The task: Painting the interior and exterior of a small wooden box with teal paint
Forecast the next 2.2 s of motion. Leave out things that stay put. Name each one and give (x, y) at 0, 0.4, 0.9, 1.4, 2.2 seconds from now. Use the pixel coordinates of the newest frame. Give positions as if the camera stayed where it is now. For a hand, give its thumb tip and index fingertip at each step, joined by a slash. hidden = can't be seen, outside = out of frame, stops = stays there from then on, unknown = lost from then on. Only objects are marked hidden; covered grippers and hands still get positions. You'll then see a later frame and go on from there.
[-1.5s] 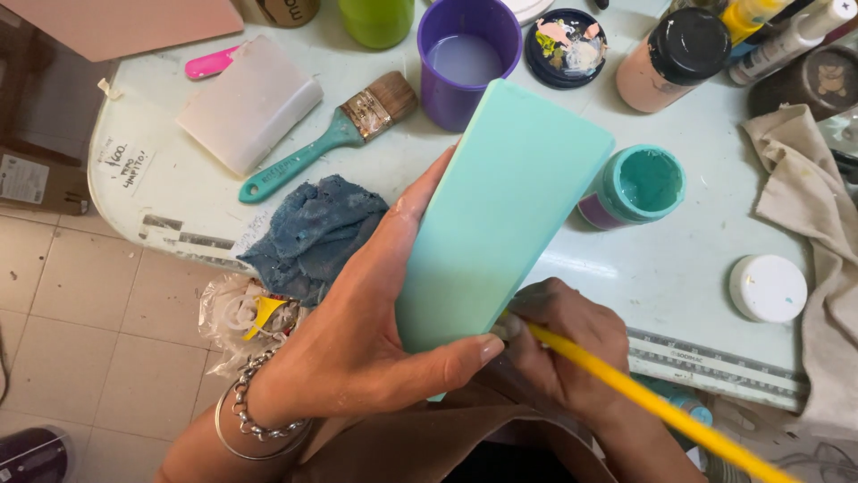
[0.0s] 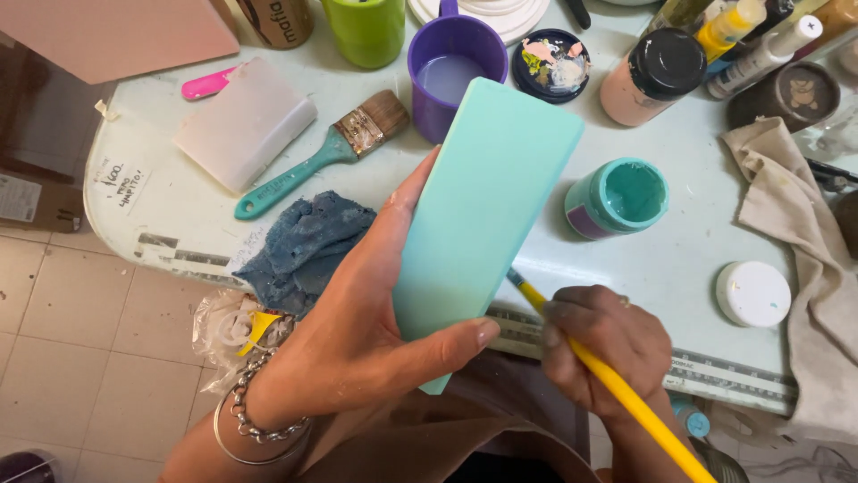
teal wooden box: (480, 221) (475, 217) (478, 216) (452, 221) (445, 223)
long yellow-handled paintbrush: (617, 385) (611, 371) (575, 376) (675, 334) (622, 334)
left hand: (488, 326)/(455, 140) (483, 319)/(451, 136) (485, 322)/(452, 138) (462, 298)/(429, 144) (448, 264)/(448, 157)
right hand: (556, 314)/(553, 309) (561, 292)/(555, 287) (534, 260)/(524, 249) (612, 298)/(614, 296) (543, 255)/(547, 258)

